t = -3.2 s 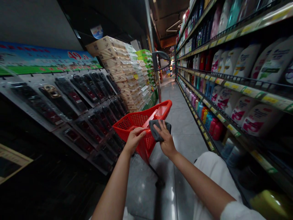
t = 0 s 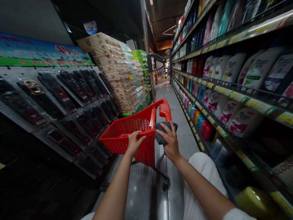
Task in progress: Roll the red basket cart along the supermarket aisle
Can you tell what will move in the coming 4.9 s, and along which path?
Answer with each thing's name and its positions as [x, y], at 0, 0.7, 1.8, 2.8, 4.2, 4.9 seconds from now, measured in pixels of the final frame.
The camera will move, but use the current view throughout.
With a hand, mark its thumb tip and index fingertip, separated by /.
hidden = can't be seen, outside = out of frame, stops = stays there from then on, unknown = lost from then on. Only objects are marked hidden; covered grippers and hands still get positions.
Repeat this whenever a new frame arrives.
red plastic basket cart: [136, 134] [135, 135] [136, 140] [144, 148] [142, 175] [141, 170]
dark gray cleaning cloth: [164, 132] [169, 120] [167, 121] [164, 130] [154, 140] [140, 126]
left hand: [145, 136]/[143, 133] [153, 132]/[150, 129] [143, 141]/[142, 144] [162, 153]/[164, 149] [113, 179]/[117, 164] [114, 151]/[107, 142]
right hand: [164, 136]/[156, 130] [171, 124]/[166, 116] [166, 126]/[158, 119] [164, 134]/[157, 129] [159, 139]/[148, 139] [143, 128]/[136, 123]

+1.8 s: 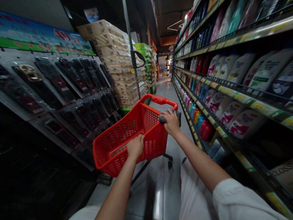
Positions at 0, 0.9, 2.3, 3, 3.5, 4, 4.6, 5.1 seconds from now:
red plastic basket cart: [136, 136] [144, 143] [141, 170] [140, 166] stops
dark gray cleaning cloth: [168, 119] [164, 127] [155, 136] [141, 121] [121, 128] [120, 127] [142, 121] [144, 120]
left hand: [144, 137]/[142, 140] [162, 150]/[164, 146] [112, 172]/[115, 158] [113, 145]/[106, 136] [112, 148]/[107, 139] [113, 147]/[108, 139] [114, 148]/[107, 139] [117, 146]/[108, 138]
right hand: [168, 123]/[160, 116] [164, 131]/[158, 126] [160, 135]/[149, 135] [144, 123]/[137, 118] [120, 131]/[113, 124] [117, 128]/[113, 124] [142, 123]/[136, 117] [143, 122]/[137, 117]

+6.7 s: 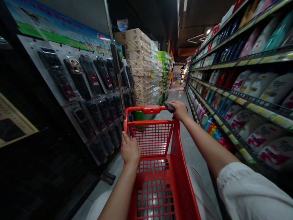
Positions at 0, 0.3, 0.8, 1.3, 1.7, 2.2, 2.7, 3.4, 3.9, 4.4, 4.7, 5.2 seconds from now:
dark gray cleaning cloth: [170, 108] [174, 121] [173, 118] [172, 123] [170, 107] [155, 107] [150, 111] [154, 109] [138, 110] [134, 114] [131, 120] [151, 98]
left hand: [136, 144]/[134, 141] [136, 144]/[134, 141] [138, 144]/[135, 141] [138, 143]/[135, 141] [138, 143]/[136, 142] [139, 144]/[137, 143] [137, 146]/[136, 144] [139, 144]/[138, 143] [136, 145]/[138, 140] [133, 144]/[128, 135] [131, 145]/[125, 136] [132, 144]/[125, 136]
right hand: [174, 111]/[167, 104] [180, 126]/[171, 119] [179, 123]/[171, 114] [178, 127]/[171, 118] [173, 109]/[170, 105] [151, 109]/[149, 107] [150, 116]/[142, 113] [149, 113]/[147, 105] [132, 111]/[128, 108] [134, 120]/[124, 112] [136, 124]/[126, 118] [153, 103]/[147, 96]

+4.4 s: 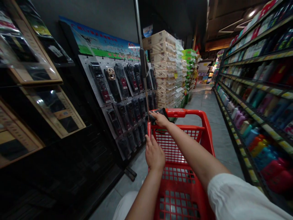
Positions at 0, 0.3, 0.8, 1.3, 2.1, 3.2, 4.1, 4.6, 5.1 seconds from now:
dark gray cleaning cloth: [158, 116] [155, 121] [177, 100] [174, 111] [171, 113] [199, 113] [202, 123] [203, 126] [183, 127]
right hand: [158, 121]/[148, 113] [159, 126]/[150, 119] [180, 105]/[173, 97] [171, 113]/[166, 108] [166, 118]/[162, 119] [200, 116]/[192, 117] [211, 131]/[199, 120] [207, 131]/[200, 124] [181, 131]/[177, 122]

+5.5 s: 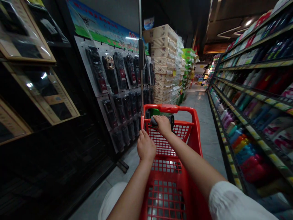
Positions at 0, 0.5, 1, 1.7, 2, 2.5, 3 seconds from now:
red plastic basket cart: [167, 167] [166, 167] [166, 167] [167, 167] [165, 164] [162, 160] [165, 163]
dark gray cleaning cloth: [160, 122] [152, 121] [148, 123] [143, 125] [146, 90] [139, 51] [141, 93]
right hand: [157, 124]/[153, 117] [155, 124]/[146, 118] [146, 127]/[140, 123] [146, 126]/[139, 124] [150, 94]/[141, 87] [140, 56]/[130, 47] [142, 100]/[135, 91]

